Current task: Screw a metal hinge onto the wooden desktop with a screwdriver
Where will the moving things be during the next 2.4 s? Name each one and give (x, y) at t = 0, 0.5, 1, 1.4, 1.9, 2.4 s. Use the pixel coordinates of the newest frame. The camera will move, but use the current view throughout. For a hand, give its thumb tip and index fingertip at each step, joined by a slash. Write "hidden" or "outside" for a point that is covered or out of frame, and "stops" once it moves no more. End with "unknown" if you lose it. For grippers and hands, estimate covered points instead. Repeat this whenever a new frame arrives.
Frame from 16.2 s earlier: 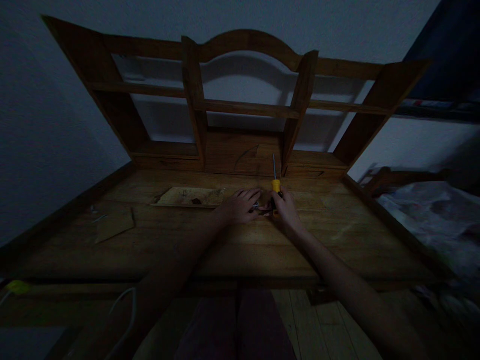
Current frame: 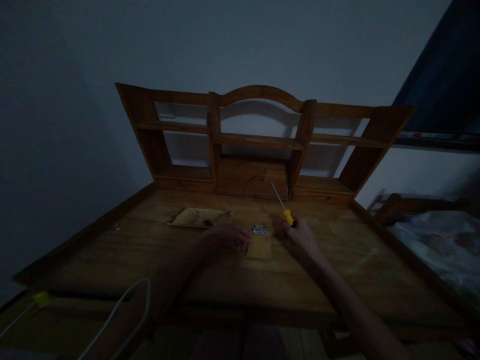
yellow and black screwdriver: (287, 215) (273, 176) (258, 200) (261, 201) stops
right hand: (278, 224)/(283, 220) (280, 172)/(288, 164) (260, 192)/(259, 179) (262, 193)/(262, 179) (258, 196)/(258, 184) (261, 194)/(262, 183)

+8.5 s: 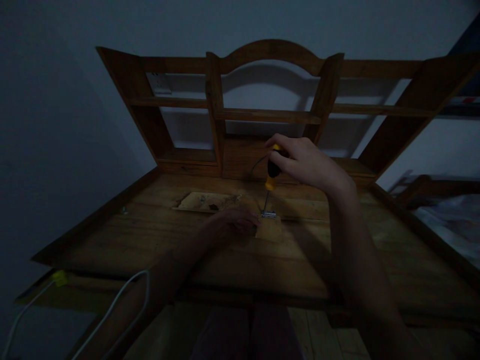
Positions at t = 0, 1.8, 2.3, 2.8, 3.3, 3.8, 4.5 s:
right hand: (268, 154)/(264, 153) (264, 160)/(263, 157) stops

